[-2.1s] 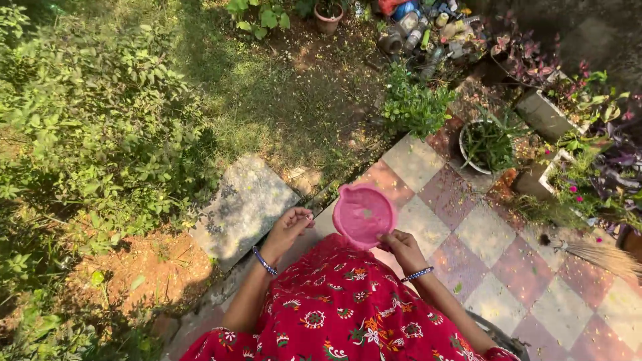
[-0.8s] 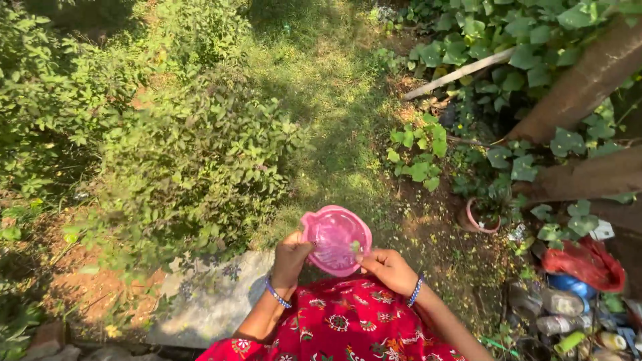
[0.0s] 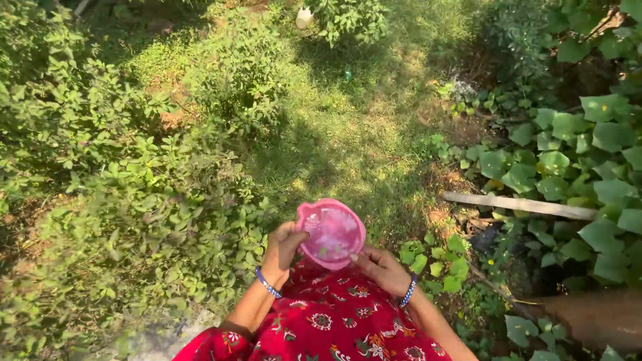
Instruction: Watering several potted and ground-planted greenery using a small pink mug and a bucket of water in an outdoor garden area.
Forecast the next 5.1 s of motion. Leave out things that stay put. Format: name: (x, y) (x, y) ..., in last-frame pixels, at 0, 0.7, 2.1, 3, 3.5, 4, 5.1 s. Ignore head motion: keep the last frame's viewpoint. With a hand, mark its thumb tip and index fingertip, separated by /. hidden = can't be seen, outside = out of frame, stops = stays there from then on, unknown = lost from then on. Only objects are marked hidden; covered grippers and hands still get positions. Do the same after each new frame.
small pink plastic mug: (331, 234) (352, 72) outside outside outside outside outside
left hand: (305, 233)/(300, 238) (332, 79)/(330, 81) outside outside unknown
right hand: (353, 259)/(351, 265) (374, 83)/(369, 87) outside outside outside outside outside

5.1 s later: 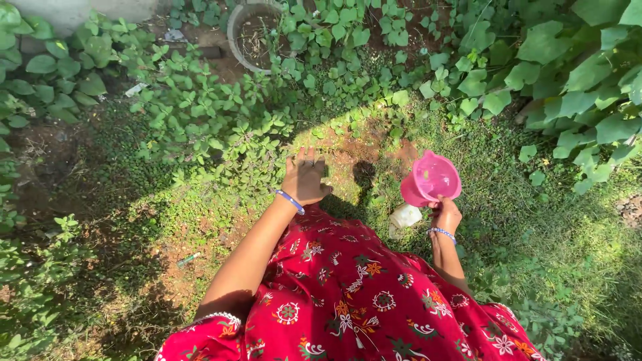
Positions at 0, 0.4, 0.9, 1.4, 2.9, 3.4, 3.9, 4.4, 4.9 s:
small pink plastic mug: (432, 179) (412, 153) (413, 49) outside outside outside outside outside outside
left hand: (330, 191)/(322, 157) (314, 174)/(303, 141) (290, 107)/(277, 76) (283, 51)/(267, 22) (285, 57)/(270, 33) (290, 58)/(277, 34) (286, 54)/(269, 28) (279, 57)/(261, 31) (274, 65)/(254, 43)
right hand: (444, 196)/(438, 195) (426, 169)/(421, 170) (428, 67)/(424, 70) outside outside outside outside outside outside

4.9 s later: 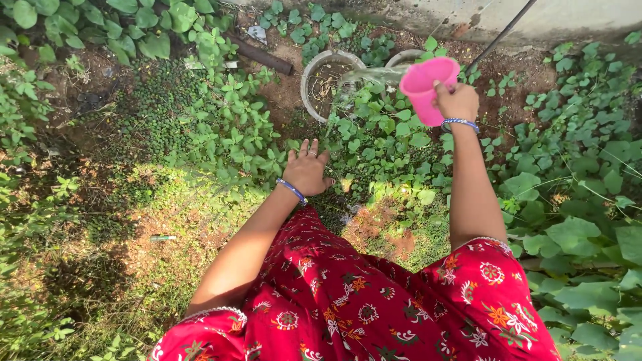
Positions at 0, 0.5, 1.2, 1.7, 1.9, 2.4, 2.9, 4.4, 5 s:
small pink plastic mug: (430, 89) (432, 152) (430, 87) (423, 169) (408, 189) (416, 106) (398, 207) outside outside
left hand: (331, 184)/(325, 150) (332, 188)/(328, 156) (328, 191)/(323, 158) (336, 194)/(331, 161) (333, 197)/(328, 164) (331, 207)/(325, 174) (330, 216)/(324, 187) (315, 280)/(331, 256) outside/(345, 348)
right hand: (434, 87)/(436, 101) (445, 155)/(439, 166) (430, 93)/(434, 104) (432, 176)/(425, 186) (412, 184)/(412, 193) (422, 113)/(421, 121) (409, 201)/(404, 209) outside outside

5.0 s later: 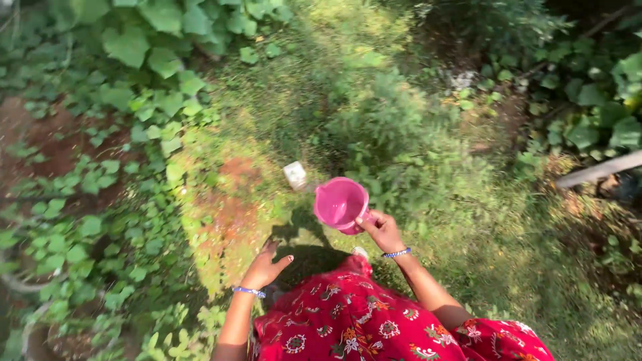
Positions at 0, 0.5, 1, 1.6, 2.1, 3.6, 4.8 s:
small pink plastic mug: (341, 205) (503, 209) (594, 286) outside outside outside hidden
left hand: (293, 259)/(279, 240) (443, 229)/(440, 205) (536, 247)/(544, 232) (641, 273)/(637, 265) outside outside unknown
right hand: (360, 220)/(358, 222) (512, 238)/(507, 240) (599, 313)/(587, 310) outside outside outside unknown

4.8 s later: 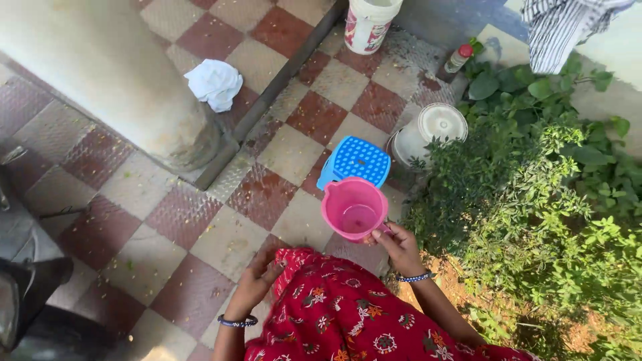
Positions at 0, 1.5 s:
small pink plastic mug: (354, 209) outside
left hand: (282, 266)/(278, 246) outside
right hand: (378, 231)/(372, 229) outside

